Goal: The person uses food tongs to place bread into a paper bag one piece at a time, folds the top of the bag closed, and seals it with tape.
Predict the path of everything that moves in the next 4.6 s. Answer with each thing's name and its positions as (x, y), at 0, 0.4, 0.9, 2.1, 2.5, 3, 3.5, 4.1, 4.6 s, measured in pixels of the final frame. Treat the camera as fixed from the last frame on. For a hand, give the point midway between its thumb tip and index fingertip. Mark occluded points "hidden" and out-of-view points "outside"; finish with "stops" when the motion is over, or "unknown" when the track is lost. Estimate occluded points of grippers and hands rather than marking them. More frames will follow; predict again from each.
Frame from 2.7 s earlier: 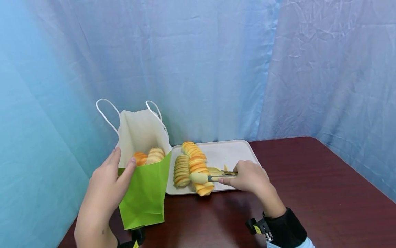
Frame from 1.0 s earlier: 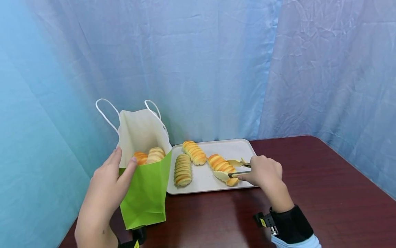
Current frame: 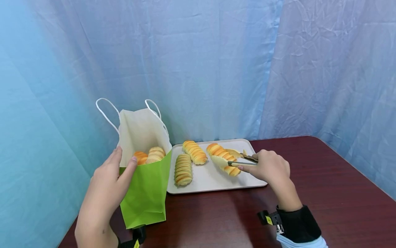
food tongs with pale yellow tips: (239, 161) (239, 153) (236, 153) (235, 154) (235, 154) (235, 153) (235, 153) (236, 154) (238, 157)
orange ridged bread roll: (224, 158) (222, 149) (218, 149) (217, 150) (218, 150) (218, 149) (218, 149) (218, 150) (221, 153)
right hand: (246, 165) (247, 156) (245, 155) (243, 157) (243, 156) (244, 155) (244, 155) (244, 157) (246, 164)

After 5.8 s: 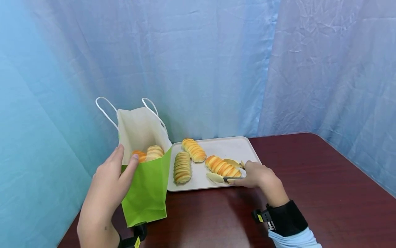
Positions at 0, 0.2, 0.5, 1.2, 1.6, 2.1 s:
food tongs with pale yellow tips: (236, 175) (236, 175) (239, 172) (242, 160) (243, 150) (239, 145)
orange ridged bread roll: (223, 168) (223, 168) (223, 168) (224, 156) (222, 143) (214, 133)
right hand: (240, 176) (240, 178) (243, 177) (245, 166) (247, 152) (243, 146)

